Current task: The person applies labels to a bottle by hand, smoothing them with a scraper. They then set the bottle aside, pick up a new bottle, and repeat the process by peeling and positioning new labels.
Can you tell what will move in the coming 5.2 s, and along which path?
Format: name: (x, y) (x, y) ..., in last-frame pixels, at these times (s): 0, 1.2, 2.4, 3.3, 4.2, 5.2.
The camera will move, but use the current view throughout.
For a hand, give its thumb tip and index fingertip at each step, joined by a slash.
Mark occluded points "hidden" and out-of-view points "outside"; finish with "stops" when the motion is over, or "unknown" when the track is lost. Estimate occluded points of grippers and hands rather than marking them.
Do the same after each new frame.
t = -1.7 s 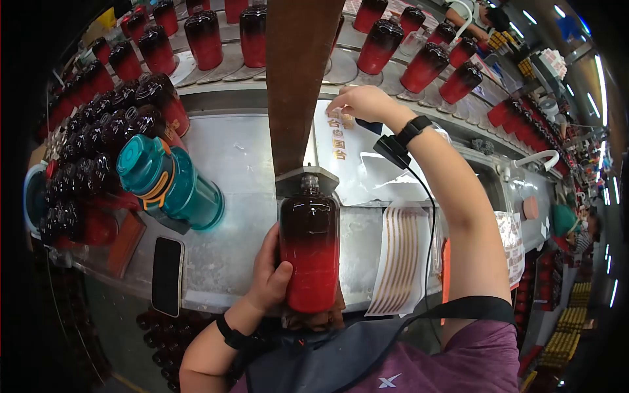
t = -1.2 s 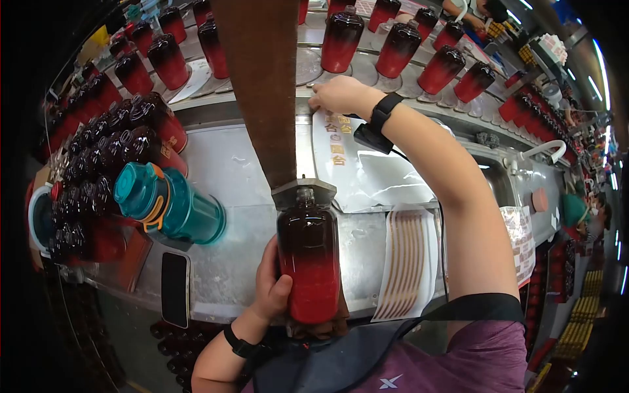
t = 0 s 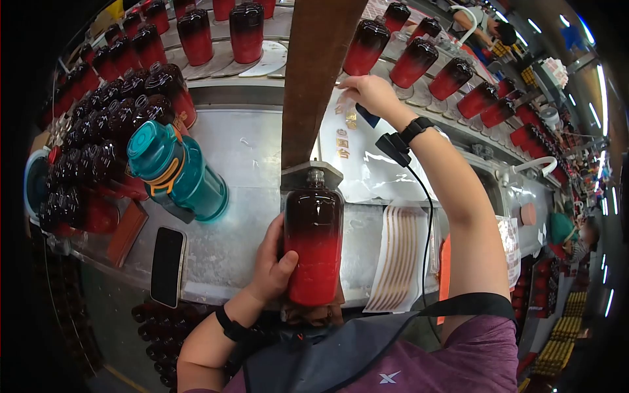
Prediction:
gold character label: (351, 117) (423, 213) (323, 228) (325, 228) (322, 226) (320, 226)
dark blue scraper: (368, 115) (464, 242) (363, 247) (362, 247) (368, 246) (360, 241)
left hand: (295, 253)/(292, 210) (313, 252)/(295, 207) (325, 249)/(284, 198) (326, 251)/(284, 198) (314, 208)/(301, 182) (314, 200)/(305, 180)
right hand: (346, 96)/(345, 91) (445, 209)/(439, 201) (324, 215)/(323, 206) (325, 217)/(323, 205) (334, 209)/(335, 178) (329, 203)/(328, 176)

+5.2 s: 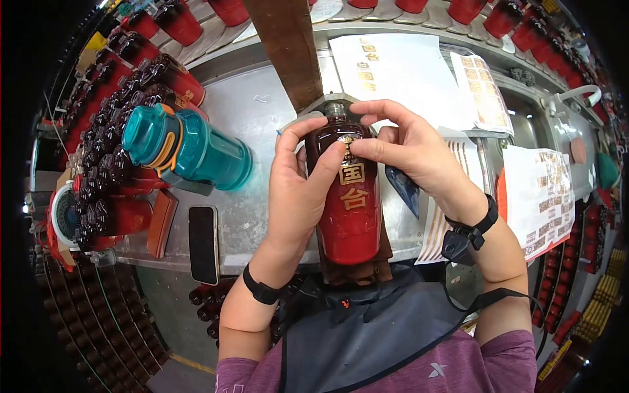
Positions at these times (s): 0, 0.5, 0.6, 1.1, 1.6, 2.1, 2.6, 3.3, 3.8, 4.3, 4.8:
dark blue scraper: (403, 188) (403, 188) (401, 186) (402, 206) (401, 208) (411, 228) (409, 232) (427, 164) (404, 201) (406, 166) (406, 176)
left hand: (338, 145)/(323, 122) (341, 146)/(322, 121) (339, 144)/(323, 120) (338, 177)/(308, 125) (339, 167)/(313, 126) (349, 195)/(307, 140) (354, 199)/(306, 140) (348, 169)/(312, 129) (344, 172)/(316, 130) (355, 164)/(323, 125) (364, 173)/(320, 124)
right hand: (358, 145)/(352, 112) (357, 147)/(348, 114) (355, 145)/(347, 115) (355, 170)/(356, 126) (355, 171)/(355, 127) (367, 190)/(368, 140) (366, 201)/(370, 140) (420, 110)/(390, 135) (376, 158)/(369, 141) (410, 145)/(395, 131) (411, 156)/(399, 143)

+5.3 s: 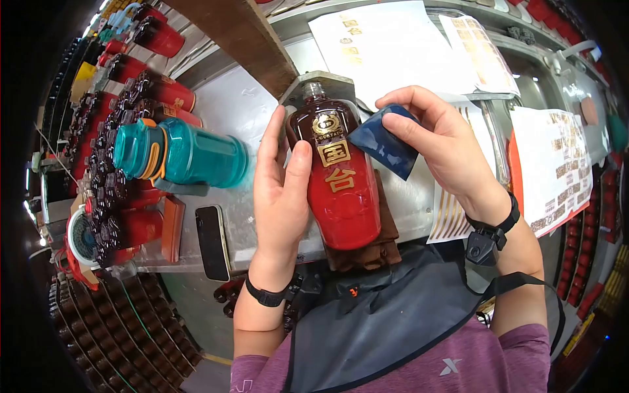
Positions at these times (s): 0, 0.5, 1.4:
left hand: (301, 144)/(283, 110) (313, 155)/(283, 118) (337, 152)/(291, 108)
right hand: (387, 120)/(376, 106) (388, 127)/(378, 115) (384, 123)/(368, 116)

